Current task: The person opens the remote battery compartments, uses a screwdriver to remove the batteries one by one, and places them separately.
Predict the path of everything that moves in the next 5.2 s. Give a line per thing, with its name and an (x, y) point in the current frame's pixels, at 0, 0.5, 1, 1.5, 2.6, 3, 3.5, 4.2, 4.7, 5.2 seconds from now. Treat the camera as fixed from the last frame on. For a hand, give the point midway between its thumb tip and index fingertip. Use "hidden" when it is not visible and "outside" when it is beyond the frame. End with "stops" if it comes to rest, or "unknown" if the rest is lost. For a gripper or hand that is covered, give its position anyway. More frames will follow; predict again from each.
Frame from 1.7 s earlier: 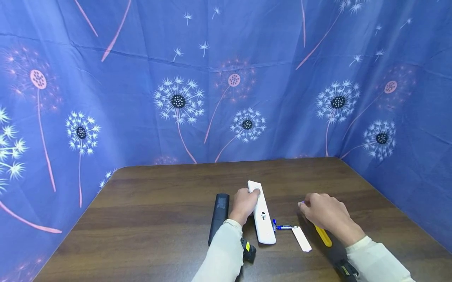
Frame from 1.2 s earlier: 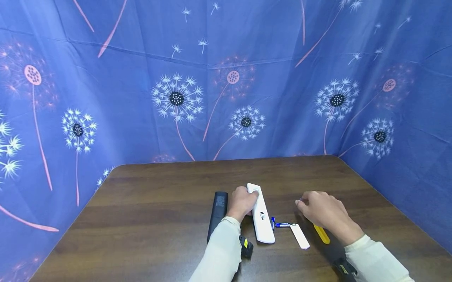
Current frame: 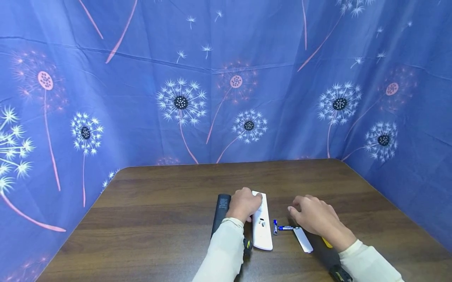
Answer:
black remote control: (220, 217) (220, 217) (220, 217) (220, 217) (220, 217) (220, 217) (225, 221) (228, 218) (230, 216) (229, 213)
black battery cover: (219, 235) (219, 235) (219, 235) (219, 235) (219, 235) (219, 235) (223, 236) (229, 233) (231, 232) (232, 228)
left hand: (260, 199) (260, 201) (262, 199) (249, 195) (230, 203) (231, 209) (232, 210) (232, 206) (233, 203) (232, 197)
right hand: (297, 209) (293, 210) (288, 212) (282, 216) (283, 220) (283, 219) (284, 220) (285, 220) (283, 219) (276, 218)

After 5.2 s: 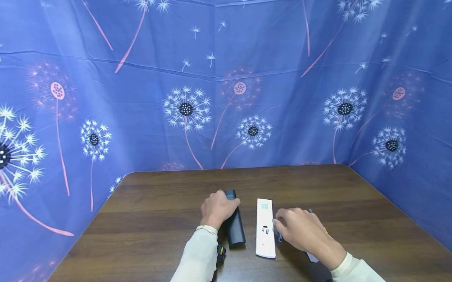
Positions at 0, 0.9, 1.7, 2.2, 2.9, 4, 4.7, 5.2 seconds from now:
black remote control: (233, 219) (235, 211) (237, 209) (240, 209) (241, 207) (239, 209) (233, 209) (233, 210)
black battery cover: (236, 233) (239, 227) (243, 224) (245, 225) (249, 223) (246, 225) (239, 224) (238, 225)
left hand: (236, 203) (234, 192) (238, 189) (242, 189) (245, 188) (242, 184) (233, 184) (234, 184)
right hand: (280, 224) (258, 223) (254, 222) (254, 222) (252, 218) (243, 213) (234, 210) (233, 211)

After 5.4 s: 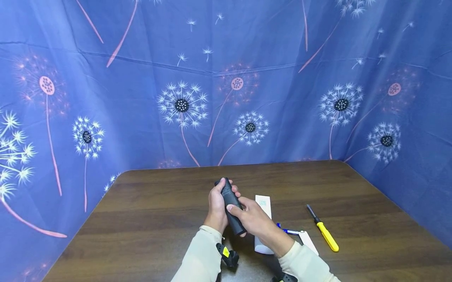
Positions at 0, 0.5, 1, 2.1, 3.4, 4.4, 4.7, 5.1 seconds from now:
black battery cover: (237, 222) (240, 221) (241, 222) (242, 221) (242, 222) (233, 213) stops
left hand: (231, 181) (232, 180) (230, 180) (230, 180) (231, 180) (220, 180) stops

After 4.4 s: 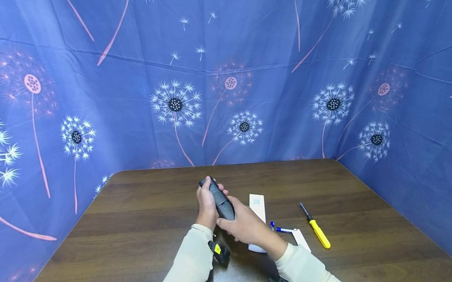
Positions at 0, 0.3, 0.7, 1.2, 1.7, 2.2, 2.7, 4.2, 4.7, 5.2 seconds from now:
black remote control: (220, 202) (220, 202) (219, 202) (218, 202) (218, 203) (218, 202) (218, 201) (212, 203) stops
black battery cover: (227, 212) (227, 214) (227, 213) (227, 213) (228, 213) (228, 213) (230, 213) (232, 223) (232, 225) (232, 229)
left hand: (214, 179) (214, 179) (212, 178) (208, 178) (209, 179) (209, 178) (208, 178) (201, 178) stops
right hand: (224, 210) (227, 212) (227, 212) (229, 214) (231, 215) (231, 214) (233, 215) (234, 227) (234, 231) (234, 236)

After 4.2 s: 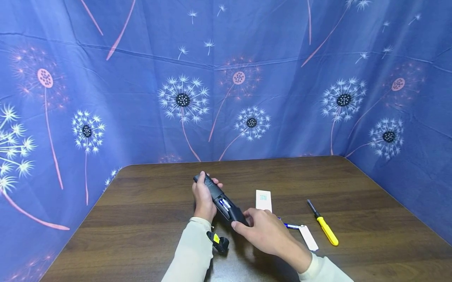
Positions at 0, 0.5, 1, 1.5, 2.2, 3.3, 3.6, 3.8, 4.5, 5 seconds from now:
black battery cover: (239, 219) (239, 220) (239, 225) (241, 230) (246, 239) (245, 242) stops
right hand: (241, 222) (241, 227) (241, 232) (242, 239) (248, 245) (248, 246) (255, 238) (261, 233) (276, 223) (288, 219)

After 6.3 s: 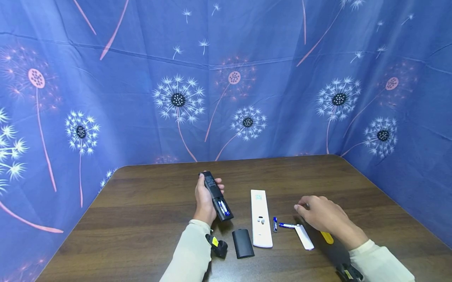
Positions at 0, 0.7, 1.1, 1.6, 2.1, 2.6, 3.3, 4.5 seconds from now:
yellow-handled screwdriver: (321, 230) (321, 230) (321, 230) (318, 222) (315, 221) (314, 222) (311, 220) (306, 216)
right hand: (302, 209) (310, 209) (310, 209) (313, 213) (314, 216) (313, 216) (315, 219) (302, 211)

